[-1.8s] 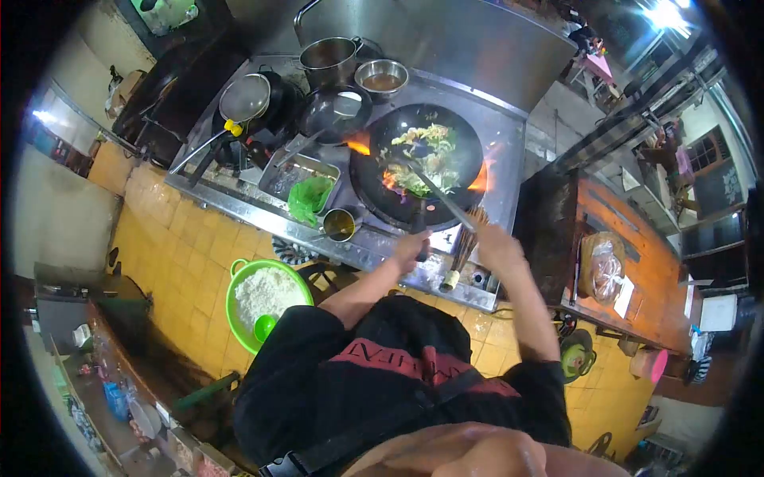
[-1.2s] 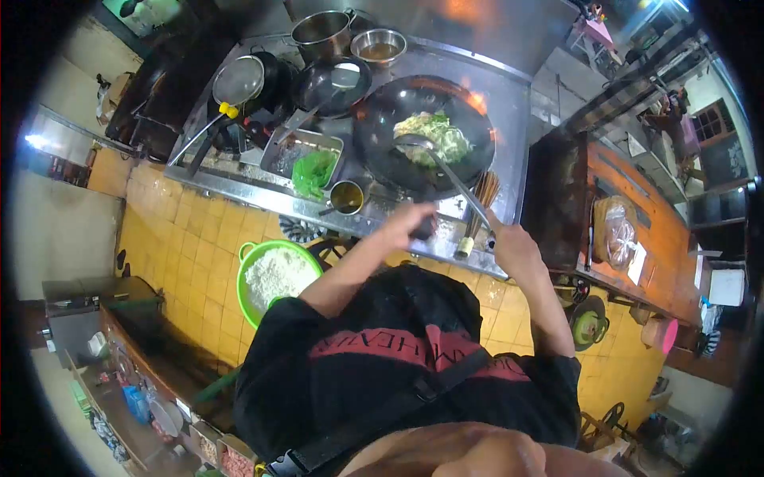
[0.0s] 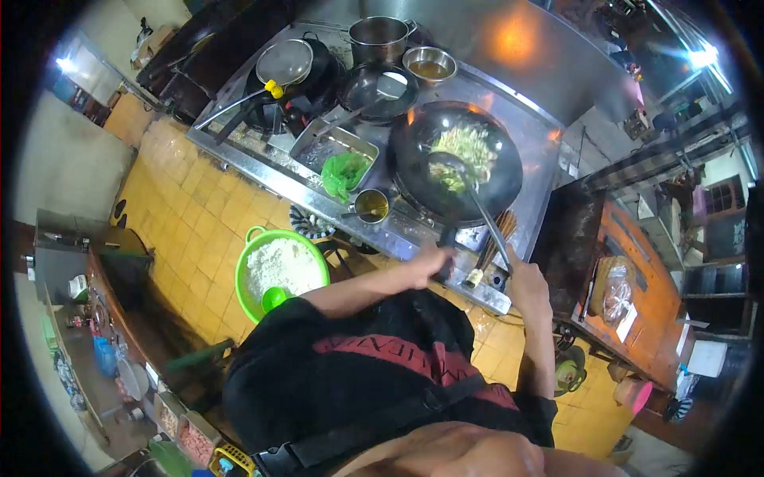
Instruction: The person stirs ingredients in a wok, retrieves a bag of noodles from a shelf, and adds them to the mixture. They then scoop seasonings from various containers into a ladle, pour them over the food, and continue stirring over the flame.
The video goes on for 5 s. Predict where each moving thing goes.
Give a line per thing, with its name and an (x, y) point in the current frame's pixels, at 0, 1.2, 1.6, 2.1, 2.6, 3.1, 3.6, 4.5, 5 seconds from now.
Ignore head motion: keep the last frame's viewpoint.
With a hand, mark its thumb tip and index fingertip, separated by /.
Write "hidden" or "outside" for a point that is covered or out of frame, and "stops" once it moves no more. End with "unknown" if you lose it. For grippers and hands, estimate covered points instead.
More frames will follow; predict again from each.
black wok: (457, 161) (461, 161) (464, 162) (463, 147) stops
handful of shredded cabbage: hidden hidden hidden hidden hidden hidden hidden outside (220, 413)
left hand: (458, 246)/(455, 251) (472, 224)/(469, 231) (462, 244)/(459, 249) (445, 230)/(442, 227) (406, 279)/(399, 269) (299, 437)/(297, 435) (351, 474)/(356, 471) (363, 452)/(367, 450) (353, 443)/(354, 442)
right hand: (517, 275)/(512, 244) (523, 259)/(516, 232) (512, 278)/(508, 248) (504, 263)/(503, 239) (498, 243)/(501, 223) (296, 285)/(292, 267) outside outside (221, 415)/(214, 408)

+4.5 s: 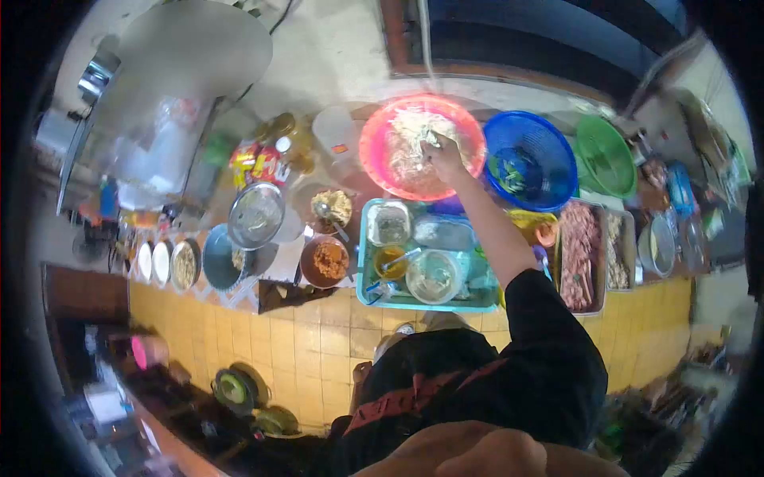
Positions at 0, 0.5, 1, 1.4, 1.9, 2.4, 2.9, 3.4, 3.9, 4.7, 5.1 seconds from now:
handful of shredded cabbage: (430, 141) (542, 449) outside hidden hidden hidden hidden hidden hidden hidden hidden
left hand: (377, 356)/(374, 356) (392, 350)/(390, 347) (445, 397)/(440, 399) (484, 442)/(487, 437) (505, 451)/(515, 441) (495, 440)/(508, 436) (495, 452)/(505, 451) (509, 455)/(522, 450) (426, 355)/(424, 347) (598, 332)/(595, 329) (611, 314)/(605, 313)
right hand: (424, 146)/(423, 138) (539, 452)/(549, 447) outside outside outside outside outside outside outside (588, 447)/(589, 449) (681, 394)/(682, 396)

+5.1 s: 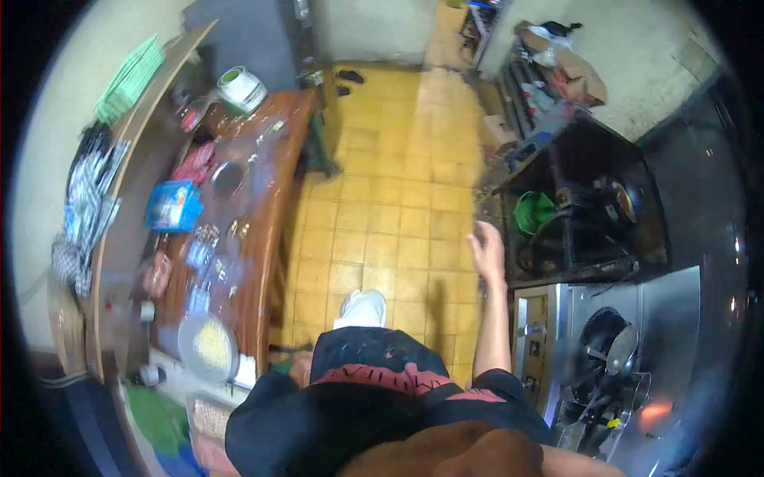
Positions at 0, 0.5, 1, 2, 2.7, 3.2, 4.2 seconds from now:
left hand: (314, 353)/(313, 358) (383, 152)/(386, 150) (424, 108)/(422, 111) (454, 54)/(451, 54) (513, 44)/(513, 46) (470, 43)/(468, 43) (550, 29)/(557, 28)
right hand: (471, 236)/(481, 222) (480, 269)/(478, 273) (510, 134)/(511, 138) (564, 66)/(566, 66) (565, 54)/(567, 56) (565, 66)/(565, 71) (560, 28)/(555, 29)

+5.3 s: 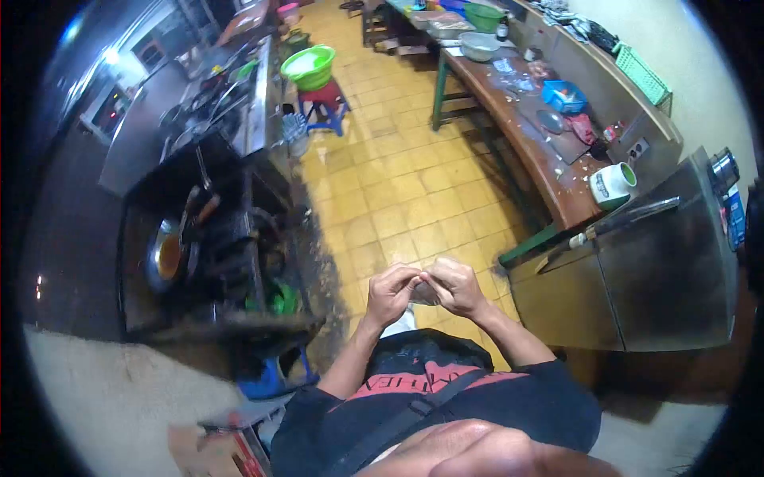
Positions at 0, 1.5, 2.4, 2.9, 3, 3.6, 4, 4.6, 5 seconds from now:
small clear noodle packet: (421, 290) (453, 42) (490, 37) (510, 56) stops
left hand: (419, 276)/(420, 273) outside outside/(434, 0) (408, 17)/(406, 17) (412, 19)/(408, 22) (414, 18)/(415, 21) (416, 18)/(416, 21) (415, 17)/(415, 23) (381, 26)/(378, 33)
right hand: (425, 274)/(429, 276) (463, 15)/(459, 14) (487, 9)/(484, 9) (491, 18)/(498, 14) (477, 2)/outside (486, 42)/(490, 42) (468, 13)/(472, 13) (452, 5)/(457, 6) (455, 10)/(461, 11)

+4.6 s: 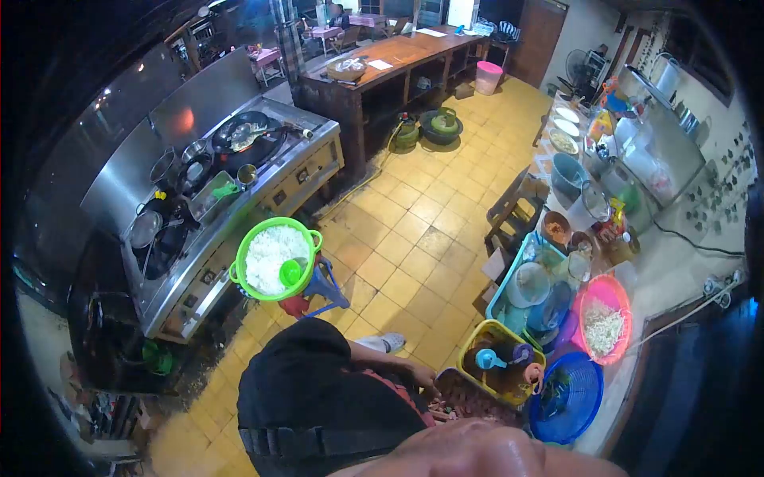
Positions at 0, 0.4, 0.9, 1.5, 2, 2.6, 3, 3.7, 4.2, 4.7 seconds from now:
green plastic colander: outside outside outside outside outside outside outside outside outside (534, 398)
left hand: (437, 392)/(435, 390) (399, 323)/(394, 318) (341, 311)/(338, 310) (421, 315)/(422, 310) (431, 328)/(432, 321) (484, 375)/(489, 373) (495, 418)/(503, 417) (512, 461)/(512, 459) (518, 459)/(526, 456) (467, 372)/(486, 364)
right hand: (551, 407)/(560, 408) (546, 410)/(555, 414) (536, 468)/(550, 475) (507, 463)/(507, 463) (515, 463)/(528, 463) outside (507, 458)/(521, 455) (523, 472)/(538, 471) outside (515, 395)/(526, 382)

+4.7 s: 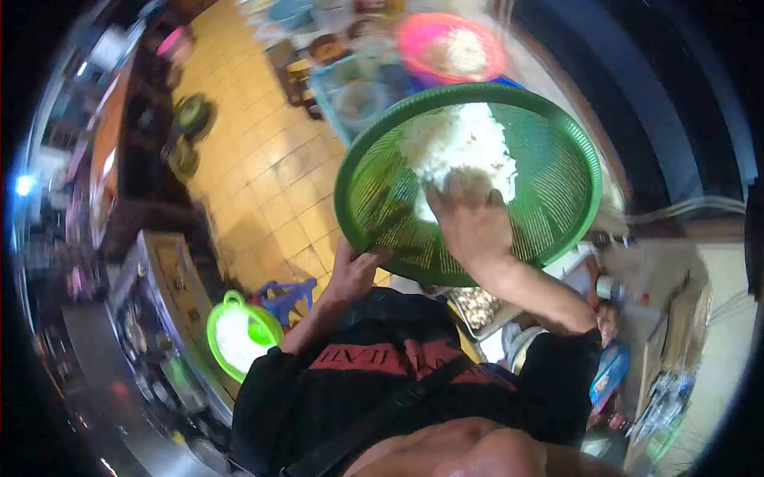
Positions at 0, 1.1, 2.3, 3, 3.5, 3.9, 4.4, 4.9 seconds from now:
green plastic colander: (467, 185) (147, 308) (136, 356) (129, 349) (131, 339) (126, 351) stops
handful of white flat noodles: hidden hidden (100, 359) (118, 339) (118, 339) (118, 339) (118, 339) hidden
handful of white flat noodles: hidden hidden hidden hidden (168, 337) (118, 357) (109, 353) (112, 346)
left hand: (385, 246)/(390, 218) (170, 329)/(167, 333) (143, 348)/(148, 358) (130, 336)/(138, 350) (137, 330)/(142, 342) (134, 342)/(139, 355) (136, 348)/(142, 360) (135, 339)/(142, 353)
right hand: (448, 204)/(442, 181) (174, 293)/(179, 305) (90, 359)/(89, 367) (118, 348)/(118, 362) (159, 321)/(170, 338) (115, 354)/(118, 363) (110, 353)/(109, 354) (148, 355)/(153, 361)

